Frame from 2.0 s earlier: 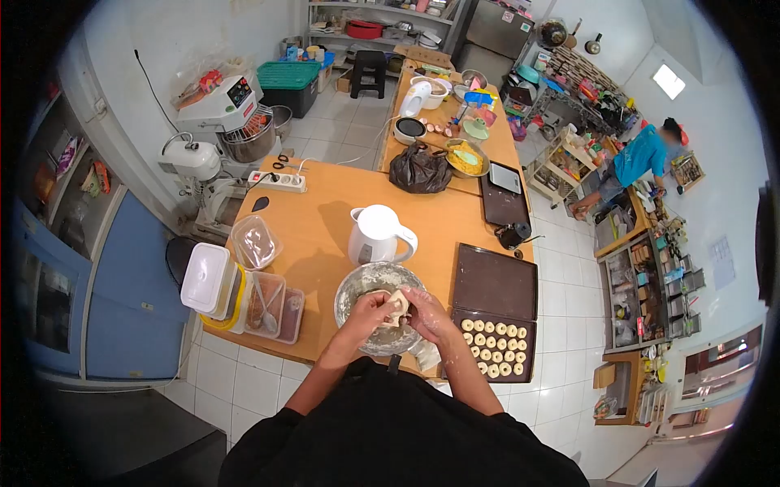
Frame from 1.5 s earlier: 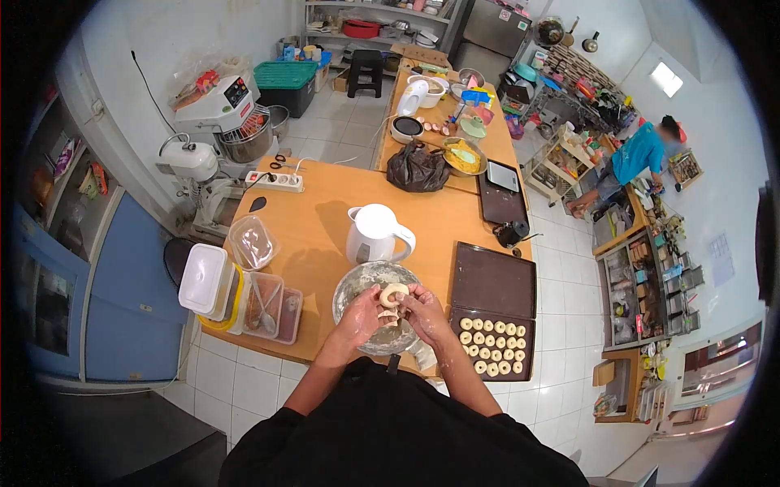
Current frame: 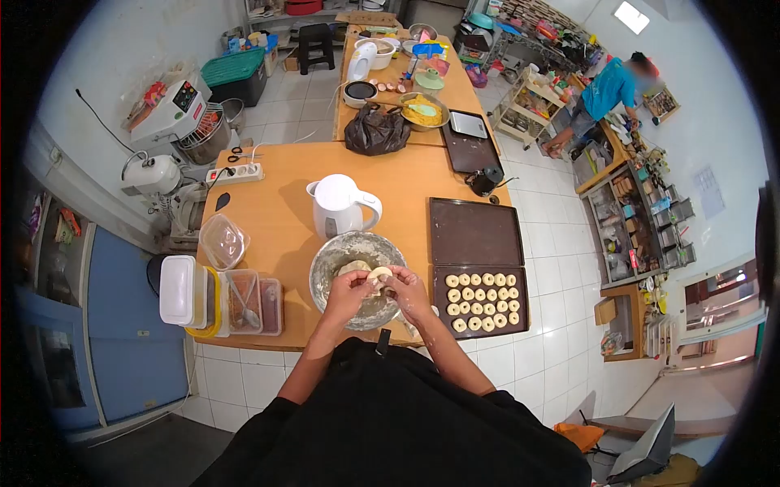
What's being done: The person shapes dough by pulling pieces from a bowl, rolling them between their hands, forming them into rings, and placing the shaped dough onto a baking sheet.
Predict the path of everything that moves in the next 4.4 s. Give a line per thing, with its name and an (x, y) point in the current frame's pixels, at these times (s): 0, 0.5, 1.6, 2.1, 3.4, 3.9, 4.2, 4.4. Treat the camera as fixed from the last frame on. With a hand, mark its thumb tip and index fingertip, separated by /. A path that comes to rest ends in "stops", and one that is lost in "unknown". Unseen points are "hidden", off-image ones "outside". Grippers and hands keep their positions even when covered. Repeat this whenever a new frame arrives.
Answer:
dough ring: (380, 276) (388, 280) (457, 308) (461, 318) (450, 327) stops
left hand: (374, 279)/(375, 274) (381, 284)/(382, 274) (451, 306)/(451, 299) (453, 314)/(453, 309) stops
right hand: (384, 274)/(381, 268) (392, 282)/(391, 276) (463, 306)/(461, 303) (466, 321)/(466, 319) (454, 330)/(455, 329) stops

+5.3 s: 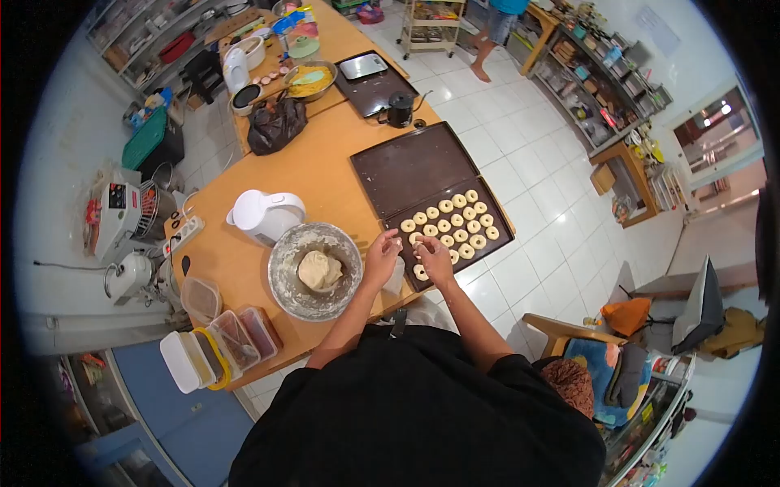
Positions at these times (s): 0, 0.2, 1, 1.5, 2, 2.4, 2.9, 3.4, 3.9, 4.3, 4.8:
small dough ball: hidden hidden hidden hidden hidden hidden hidden (338, 275) (321, 267) (327, 261) (334, 265)
left hand: (398, 241)/(398, 233) (369, 239)/(369, 230) (296, 276)/(293, 269) (326, 292)/(306, 273) (323, 285)/(307, 258) (326, 273)/(320, 252) (326, 270)/(324, 255) (323, 273)/(323, 257) (331, 275)/(320, 254) (334, 279)/(320, 256) (330, 277)/(305, 247)
right hand: (418, 243)/(417, 238) (396, 237)/(396, 232) (310, 269)/(309, 263) (328, 279)/(329, 265) (333, 274)/(336, 265) (334, 273)/(338, 263) (333, 275)/(340, 267) (332, 281)/(338, 275) (318, 268)/(320, 268) (320, 262)/(319, 258) (324, 255)/(327, 256)

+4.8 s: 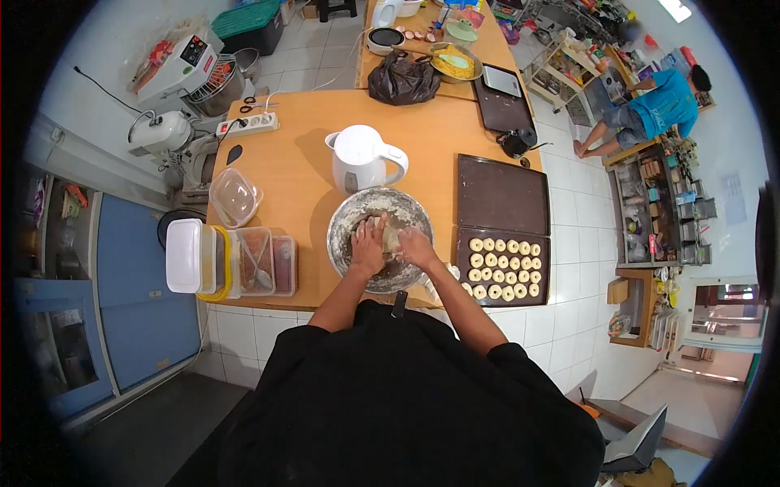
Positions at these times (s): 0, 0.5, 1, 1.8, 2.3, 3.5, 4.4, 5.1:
small dough ball: (401, 243) hidden hidden (395, 253) (397, 261) (391, 258) (394, 244) (386, 236)
right hand: (398, 230)/(398, 231) (393, 247)/(403, 246) (395, 255)/(399, 255) (392, 243)/(385, 246) (395, 240)/(396, 233) (385, 253)/(389, 250) (406, 232)/(404, 229) (381, 233)/(396, 205)

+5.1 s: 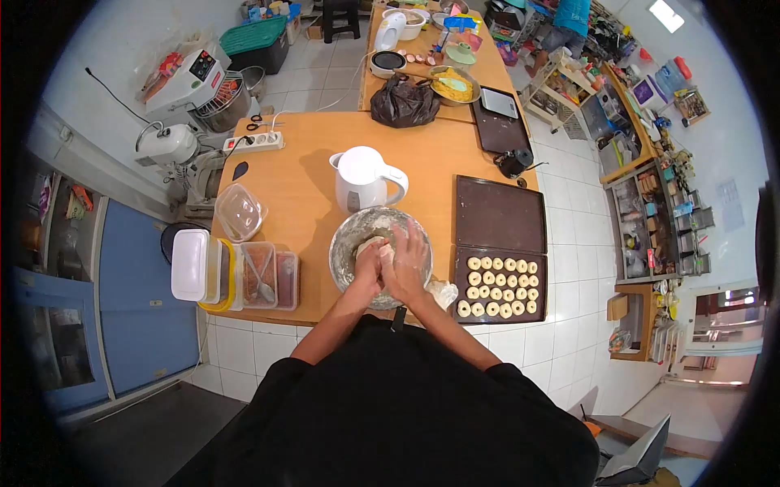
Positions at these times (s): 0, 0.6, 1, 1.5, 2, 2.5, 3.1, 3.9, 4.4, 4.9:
small dough ball: (386, 253) (378, 246) (377, 250) (382, 251) (388, 253) (388, 259) (387, 267) (382, 269) (392, 265) (390, 271)
left hand: (380, 237)/(390, 236) (363, 226)/(393, 221) (362, 240)/(391, 230) (352, 226)/(370, 210) (349, 230)/(365, 206) (357, 233)/(368, 210) (365, 248)/(378, 219) (356, 229)/(376, 208) (367, 252)/(384, 230) (377, 250)/(390, 235)
right hand: (381, 249)/(396, 223) (377, 246)/(388, 213) (385, 226)/(389, 203) (357, 245)/(362, 214) (390, 234)/(397, 205) (374, 236)/(375, 211) (386, 226)/(386, 201) (389, 238)/(377, 214) (396, 245)/(393, 221) (396, 281)/(392, 245)

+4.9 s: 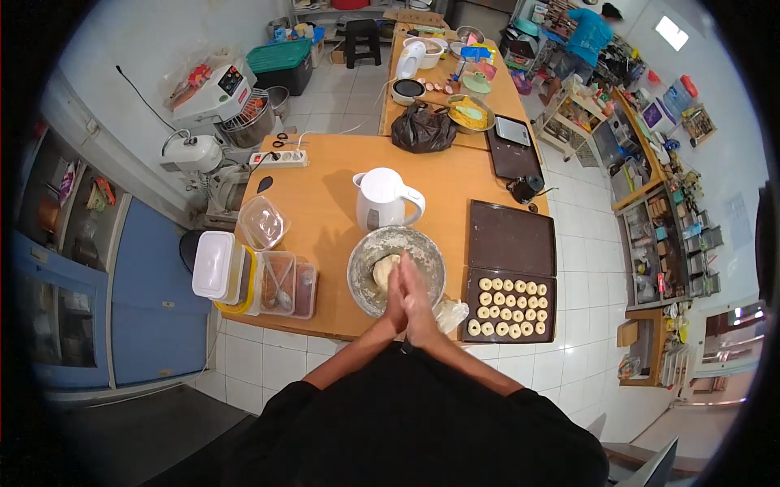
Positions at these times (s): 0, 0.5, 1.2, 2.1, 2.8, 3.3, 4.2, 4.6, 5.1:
left hand: (394, 262)/(407, 250) (372, 273)/(414, 264) (381, 268)/(401, 253) (343, 256)/(379, 243) (392, 270)/(397, 243) (400, 268)/(396, 239) (386, 264)/(411, 247) (395, 254)/(418, 238) (389, 251)/(416, 236)
right hand: (411, 288)/(409, 257) (401, 278)/(403, 251) (394, 265)/(399, 242) (386, 286)/(383, 260) (405, 273)/(420, 242) (417, 265)/(425, 246) (410, 258)/(429, 230) (406, 274)/(421, 239) (411, 270)/(424, 241)

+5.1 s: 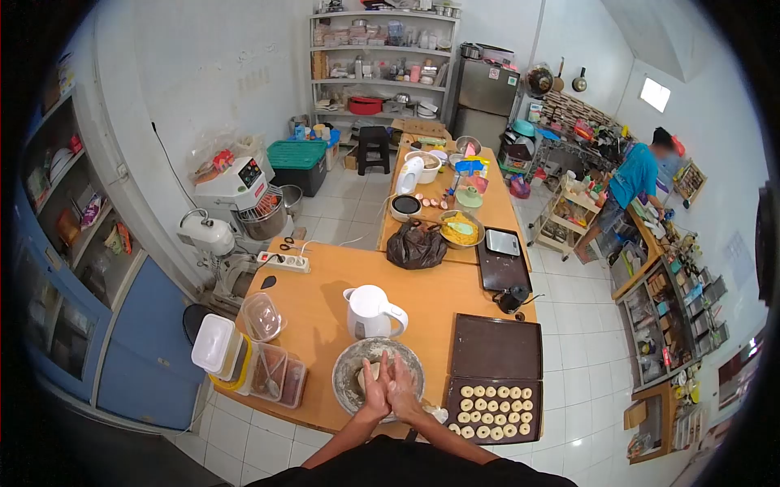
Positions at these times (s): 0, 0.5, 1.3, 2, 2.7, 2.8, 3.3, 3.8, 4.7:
left hand: (365, 359)/(392, 348) (374, 362)/(403, 354) (372, 359)/(399, 353) (364, 360)/(395, 348) (372, 358)/(401, 352) (376, 360)/(407, 355) (366, 356)/(396, 345) (363, 353)/(396, 346) (368, 354)/(386, 348)
right hand: (384, 377)/(399, 352) (389, 378)/(402, 353) (389, 377)/(392, 352) (383, 383)/(383, 358) (391, 376)/(392, 355) (398, 367)/(401, 348) (378, 380)/(380, 354) (380, 376)/(382, 353) (382, 372)/(386, 345)

